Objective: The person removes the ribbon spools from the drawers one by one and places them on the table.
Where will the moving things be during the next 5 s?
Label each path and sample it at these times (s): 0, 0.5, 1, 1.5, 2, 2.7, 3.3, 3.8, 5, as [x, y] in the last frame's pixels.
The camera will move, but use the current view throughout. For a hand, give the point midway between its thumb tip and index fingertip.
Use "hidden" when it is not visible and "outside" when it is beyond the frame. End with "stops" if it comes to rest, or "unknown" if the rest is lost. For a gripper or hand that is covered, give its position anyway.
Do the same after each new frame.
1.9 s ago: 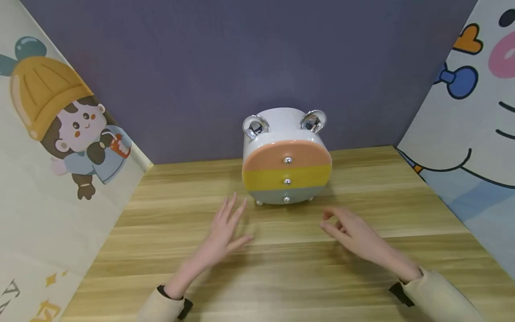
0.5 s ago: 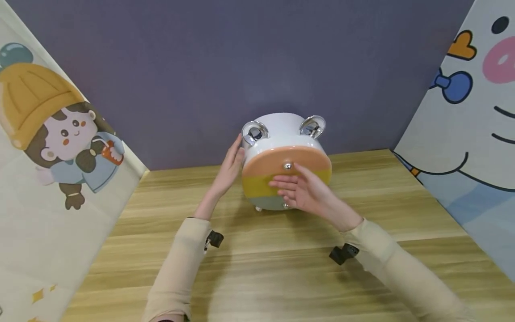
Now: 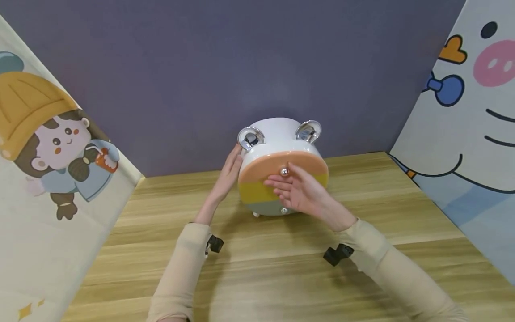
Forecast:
peach drawer with silver knob: [283, 167] [280, 169] [281, 169] [282, 175] [282, 179] [283, 189] [285, 193] [287, 197] [286, 199]
right hand: [282, 169] [277, 170] [278, 173] [280, 182] [281, 190] [284, 203] [287, 211] [288, 217] [323, 203]

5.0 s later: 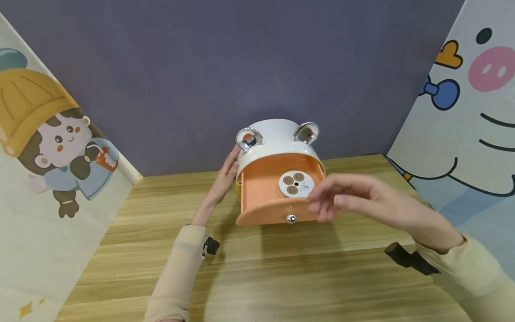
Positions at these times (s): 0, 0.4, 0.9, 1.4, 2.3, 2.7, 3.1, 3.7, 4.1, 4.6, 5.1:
white spool of brown ribbon: [296, 184] [296, 184] [296, 184] [296, 185] [293, 185] [297, 179] [309, 165] [341, 163] [357, 174] [360, 191] [352, 215]
right hand: [325, 202] [298, 179] [292, 188] [292, 191] [289, 192] [294, 184] [307, 171] [336, 169] [352, 180] [357, 197] [348, 221]

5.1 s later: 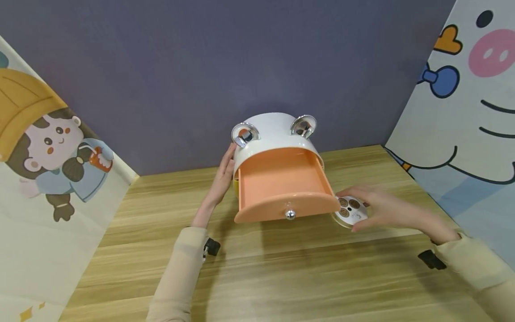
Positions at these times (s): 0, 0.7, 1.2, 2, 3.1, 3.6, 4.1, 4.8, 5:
white spool of brown ribbon: [350, 210] [342, 224] [340, 229] [339, 232] [323, 241] stops
right hand: [346, 215] [340, 227] [337, 233] [337, 235] [323, 240] [299, 228] [288, 221] [285, 210] [283, 203]

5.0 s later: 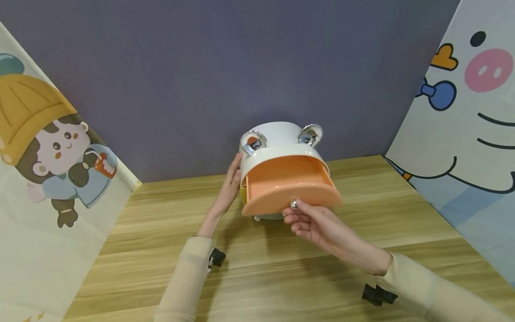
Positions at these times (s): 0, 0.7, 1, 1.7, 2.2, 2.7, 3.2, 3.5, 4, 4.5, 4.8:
peach drawer with silver knob: [291, 191] [288, 181] [287, 177] [285, 172] stops
yellow drawer with silver knob: [244, 197] [244, 197] [244, 197] [244, 197] [244, 197] [244, 197] [244, 197] [244, 197] [244, 197] [284, 191] [285, 192]
right hand: [293, 208] [290, 191] [288, 186] [286, 179] [285, 176] [286, 176] [291, 192] [292, 201] [285, 198] stops

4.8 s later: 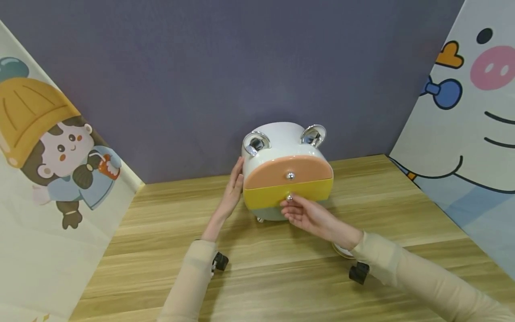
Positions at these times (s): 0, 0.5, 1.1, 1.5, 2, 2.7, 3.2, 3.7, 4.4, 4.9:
yellow drawer with silver knob: [289, 195] [289, 197] [291, 201] [292, 204] [295, 209] [297, 212] [298, 215] stops
right hand: [289, 198] [290, 201] [293, 211] [294, 217] [296, 226] [299, 232] [301, 236] [304, 241] [308, 269] [275, 218]

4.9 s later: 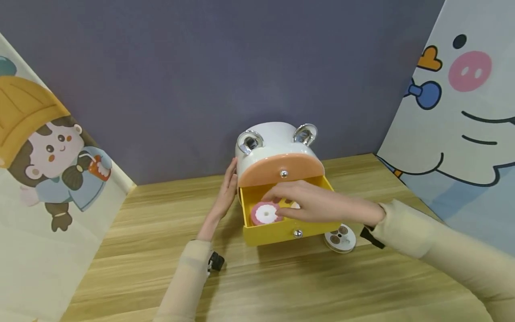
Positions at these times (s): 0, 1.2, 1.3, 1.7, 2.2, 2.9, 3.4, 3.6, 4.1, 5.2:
pink ribbon spool: [266, 214] [266, 214] [266, 213] [267, 210] [282, 194] [362, 201] [378, 219] [380, 226] [378, 234] [376, 237]
right hand: [270, 213] [265, 216] [265, 215] [265, 212] [284, 199] [361, 205] [379, 223] [382, 230] [379, 239] [378, 243]

